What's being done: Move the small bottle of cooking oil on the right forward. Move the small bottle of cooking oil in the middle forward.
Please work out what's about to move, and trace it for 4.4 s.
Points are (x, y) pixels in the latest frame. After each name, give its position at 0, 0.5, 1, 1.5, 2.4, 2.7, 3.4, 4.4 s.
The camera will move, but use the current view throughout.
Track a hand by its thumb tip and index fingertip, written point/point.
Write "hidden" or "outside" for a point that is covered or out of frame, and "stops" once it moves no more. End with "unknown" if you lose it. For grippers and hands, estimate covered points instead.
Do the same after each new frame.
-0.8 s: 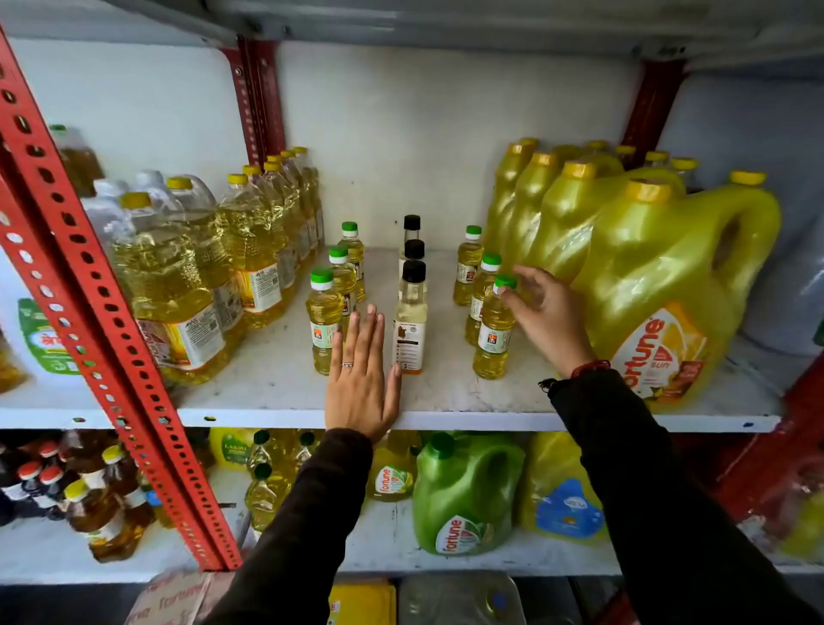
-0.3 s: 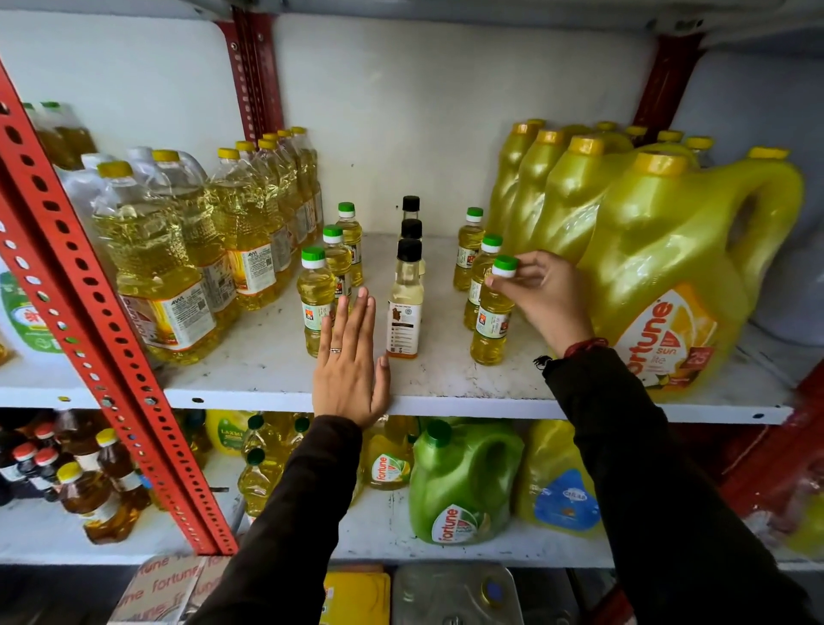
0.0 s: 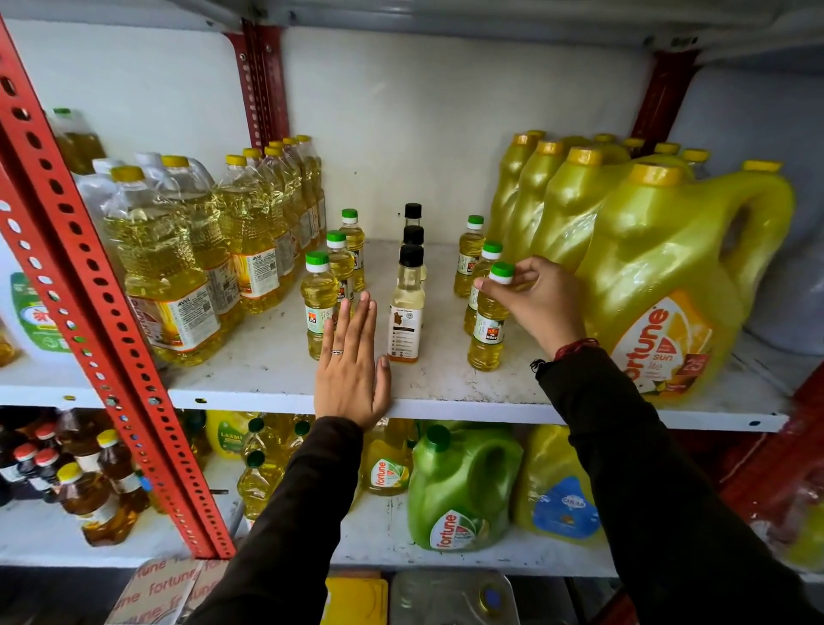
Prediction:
small green-capped oil bottle: (489, 320) (493, 324) (505, 342) stops
small black-capped oil bottle: (407, 307) (407, 307) (407, 307) (407, 307) (407, 307) (408, 308) (407, 309) (414, 335)
right hand: (475, 282)/(502, 275) (488, 289)/(497, 278) (500, 303)/(509, 291) (502, 306)/(512, 293) (403, 256)/(413, 221) (406, 273)/(404, 244) (386, 279)/(411, 270) (396, 304)/(424, 310)

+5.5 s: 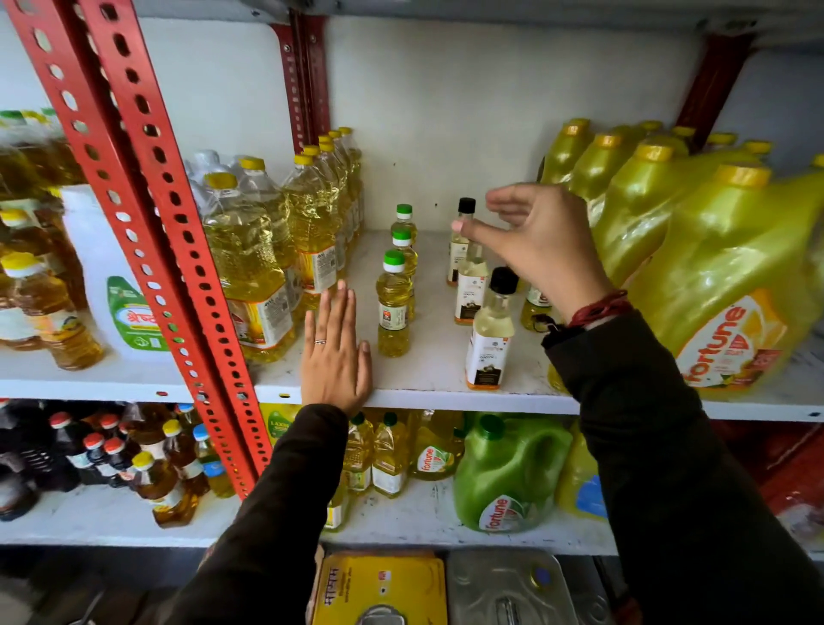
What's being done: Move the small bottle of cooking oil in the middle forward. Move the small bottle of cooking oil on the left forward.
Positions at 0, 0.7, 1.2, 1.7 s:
small green-capped oil bottle: (394, 305) (394, 305) (393, 307) (393, 323)
right hand: (451, 220)/(485, 198) (378, 277)/(395, 252) (374, 279)/(397, 279) (378, 287)/(398, 294)

